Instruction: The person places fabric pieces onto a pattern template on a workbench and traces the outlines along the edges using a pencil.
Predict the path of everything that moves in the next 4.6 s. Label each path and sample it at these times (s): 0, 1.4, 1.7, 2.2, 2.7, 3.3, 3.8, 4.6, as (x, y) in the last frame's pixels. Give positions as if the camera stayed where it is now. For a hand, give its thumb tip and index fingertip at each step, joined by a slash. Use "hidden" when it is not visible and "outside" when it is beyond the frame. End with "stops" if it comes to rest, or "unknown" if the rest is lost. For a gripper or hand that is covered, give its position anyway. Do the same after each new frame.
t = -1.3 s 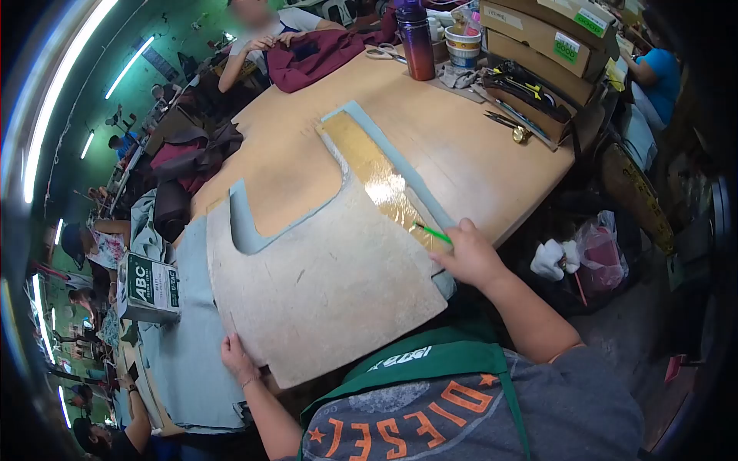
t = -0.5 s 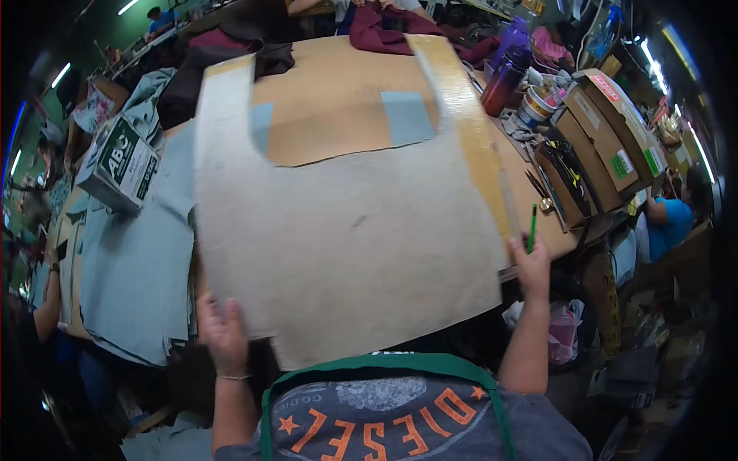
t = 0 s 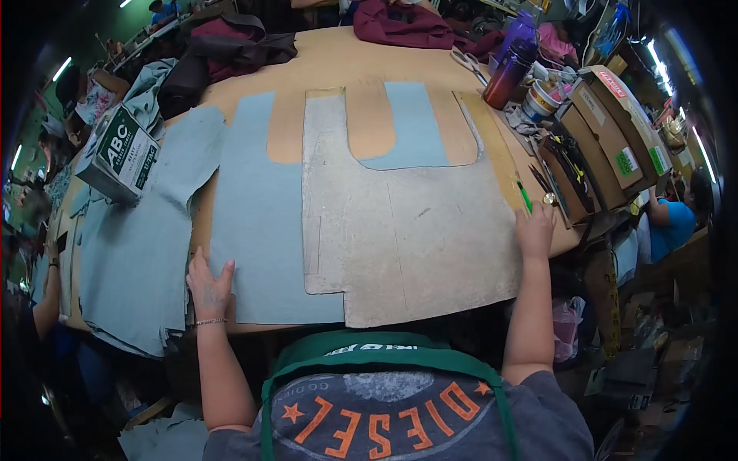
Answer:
U-shaped cardboard pattern template: (415, 225) (391, 226) (387, 225) (397, 226) (401, 224) (411, 224) (417, 232) (417, 229)
green pencil: (525, 197) (507, 197) (506, 197) (507, 198) (507, 197) (529, 203) (542, 210) (532, 213)
light blue U-shaped fabric piece: (271, 230) (271, 250) (258, 231) (258, 231) (258, 231) (258, 231) (258, 231) (264, 198)
left hand: (229, 263)/(198, 249) (230, 284)/(223, 272) (237, 272)/(217, 248) (327, 219)/(309, 194) (341, 172)/(324, 157) (306, 244)/(297, 224) (299, 244)/(297, 235) (228, 111)/(214, 111)
right hand: (520, 210)/(532, 203) (505, 204)/(514, 201) (505, 205)/(514, 202) (506, 205)/(514, 202) (505, 205)/(513, 203) (526, 211)/(534, 209) (533, 213)/(542, 220) (531, 216)/(541, 221)

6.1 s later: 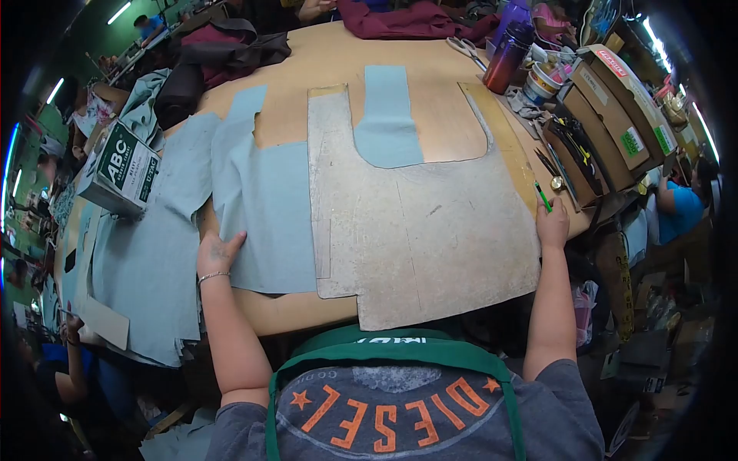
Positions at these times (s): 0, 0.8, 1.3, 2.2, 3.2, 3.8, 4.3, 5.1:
green pencil: (543, 197) hidden hidden (544, 197) (543, 198) (525, 202) (416, 259) (532, 141)
light blue U-shaped fabric piece: (274, 213) (139, 314) (144, 452) (173, 457) stops
light blue U-shaped fabric piece: (150, 259) (150, 259) (150, 259) (135, 291) (202, 223) (383, 238) (329, 234) (418, 83)
left hand: (240, 234)/(218, 238) (65, 284)/(65, 253) unknown
right hand: (541, 201)/(550, 206) (545, 194)/(554, 188) (532, 190)/(542, 186) (544, 203)/(552, 203) (542, 205)/(548, 208) (517, 206)/(530, 205) (418, 252)/(419, 238) (496, 128)/(531, 108)

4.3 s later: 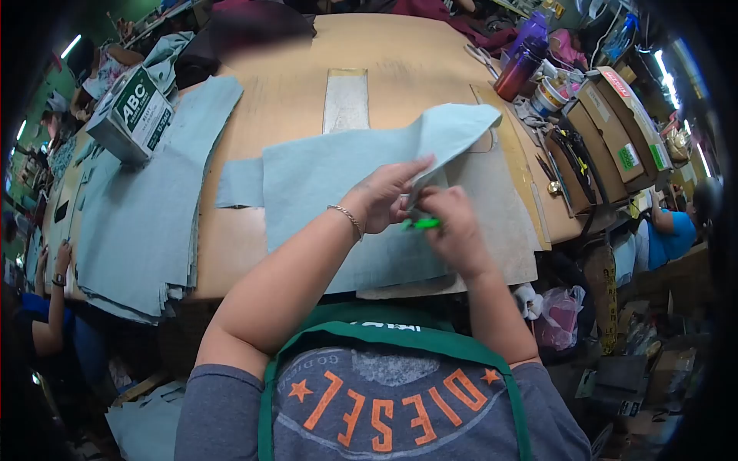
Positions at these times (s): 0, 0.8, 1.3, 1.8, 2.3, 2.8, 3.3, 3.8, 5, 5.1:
U-shaped cardboard pattern template: (490, 213) (490, 213) (490, 213) (490, 213) (490, 213) (490, 213) (490, 213) (490, 213) (490, 213) (514, 201)
green pencil: (423, 224) (538, 132) (484, 284) outside (451, 208) (457, 239) (373, 213) (378, 217) (528, 182) (538, 192)
light blue U-shaped fabric piece: (346, 184) (450, 62) (355, 240) (377, 0) (341, 147) (341, 186) (333, 199) (343, 181) (386, 188) (386, 188)
left hand: (426, 167)/(430, 182) outside (241, 295)/(237, 271) (215, 6)/(207, 32) (227, 150)/(248, 153) (233, 217)/(214, 182) (288, 151)/(283, 142) (286, 97)/(282, 88) (343, 224)/(330, 186) (344, 222)/(330, 184)
right hand: (426, 218)/(429, 202) (506, 117)/(539, 103) (483, 274)/(469, 258) outside (469, 204)/(457, 193) (479, 234)/(467, 224) (400, 204)/(384, 192) (399, 209)/(384, 191) (527, 194)/(531, 191) (534, 196)/(544, 196)

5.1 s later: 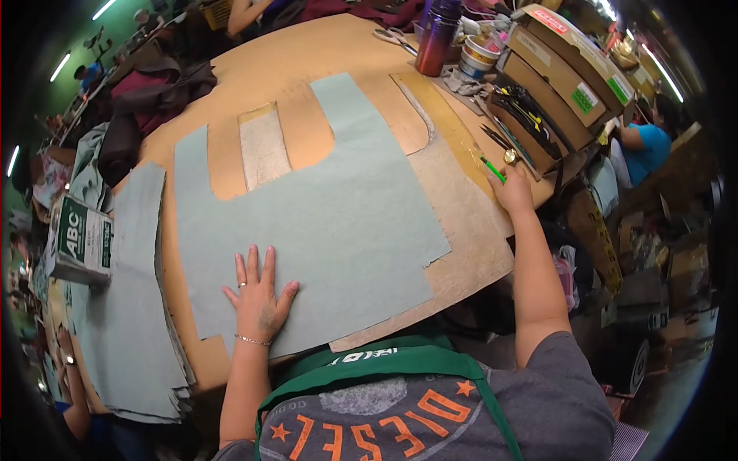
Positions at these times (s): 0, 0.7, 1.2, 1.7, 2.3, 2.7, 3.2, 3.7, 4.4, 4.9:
U-shaped cardboard pattern template: (461, 213) (476, 176) (472, 55) (481, 58) (494, 88) (503, 116) (546, 148) (477, 157) (428, 159) (282, 257)
green pencil: (494, 169) (540, 85) (606, 60) (585, 102) (613, 184) (643, 221) (680, 307) (682, 283) (658, 219) (425, 153)
light blue U-shaped fabric piece: (317, 242) (320, 237) (318, 248) (337, 243) (354, 222) (304, 242) (300, 235) (290, 256) (274, 176) (274, 176)
left hand: (296, 286)/(269, 252) (305, 294)/(268, 252) (311, 298)/(274, 253) (326, 144)/(322, 137) (331, 116)/(338, 104) (374, 204)/(349, 168) (384, 211)/(356, 176) (258, 259)/(235, 228) (254, 266)/(231, 238) (173, 280)/(167, 260)
right hand: (490, 176)/(502, 172) (517, 103)/(519, 89) (573, 54)/(576, 48) (552, 83)/(561, 83) (585, 154)/(596, 148) (620, 192)/(632, 184) (674, 276)/(684, 269) (674, 255)/(670, 239) (637, 215)/(617, 196) (412, 167)/(416, 164)

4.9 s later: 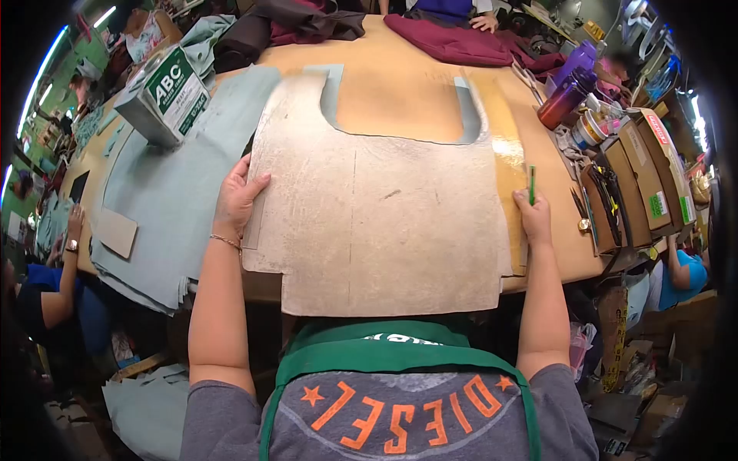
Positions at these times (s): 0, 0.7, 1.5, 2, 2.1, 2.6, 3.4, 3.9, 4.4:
U-shaped cardboard pattern template: (383, 207) (388, 199) (387, 201) (386, 200) (387, 202) (369, 211) (377, 202) (390, 200) (408, 207)
green pencil: (532, 186) (505, 180) (505, 179) (505, 178) (504, 178) (507, 177) (511, 178) (511, 181) (560, 231)
left hand: (268, 172)/(267, 153) (300, 176)/(279, 152) (296, 180)/(272, 163) (286, 183)/(269, 167) (282, 184)/(268, 172) (268, 252)/(259, 229) (267, 254)/(261, 230) (267, 252)/(264, 228) (390, 301)/(405, 277)
right hand: (518, 192)/(520, 191) (502, 185)/(513, 181) (501, 182)/(513, 176) (501, 182)/(513, 176) (501, 181)/(513, 176) (501, 181)/(514, 176) (504, 183)/(514, 173) (503, 192)/(511, 176) (541, 234)/(549, 230)

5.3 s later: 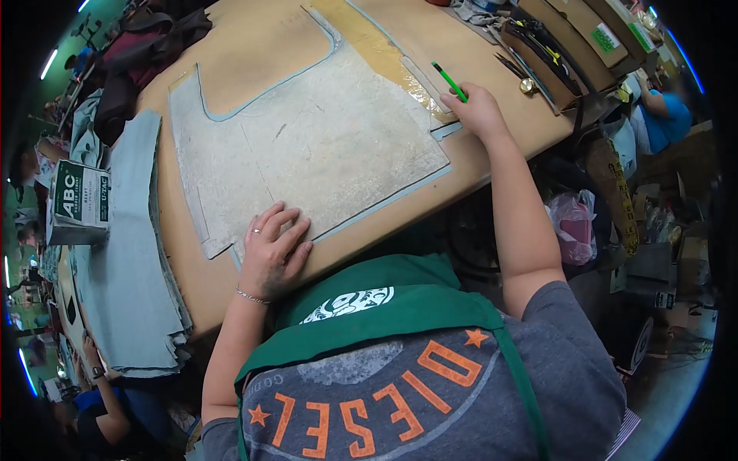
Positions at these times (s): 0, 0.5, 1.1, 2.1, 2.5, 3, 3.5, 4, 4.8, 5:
U-shaped cardboard pattern template: (306, 144) (300, 151) (280, 153) (304, 155) (306, 155) (295, 155) (283, 159) (287, 156) (282, 156) (278, 158)
green pencil: (451, 83) (435, 66) (435, 65) (430, 72) (430, 72) (435, 75) (439, 72) stops
left hand: (305, 245)/(303, 225) (201, 217)/(190, 217) (196, 213)/(188, 214) (199, 215)/(188, 210) (206, 215)/(186, 199) (207, 215)/(191, 200) (206, 215)/(188, 206) (208, 217)/(183, 203) (209, 225)/(185, 213) (223, 257)/(207, 243)
right hand: (441, 98)/(453, 98) (422, 87)/(431, 89) (428, 85)/(431, 84) (426, 95)/(433, 85) (426, 96)/(432, 86) (431, 98)/(437, 87) (434, 93)/(437, 83) stops

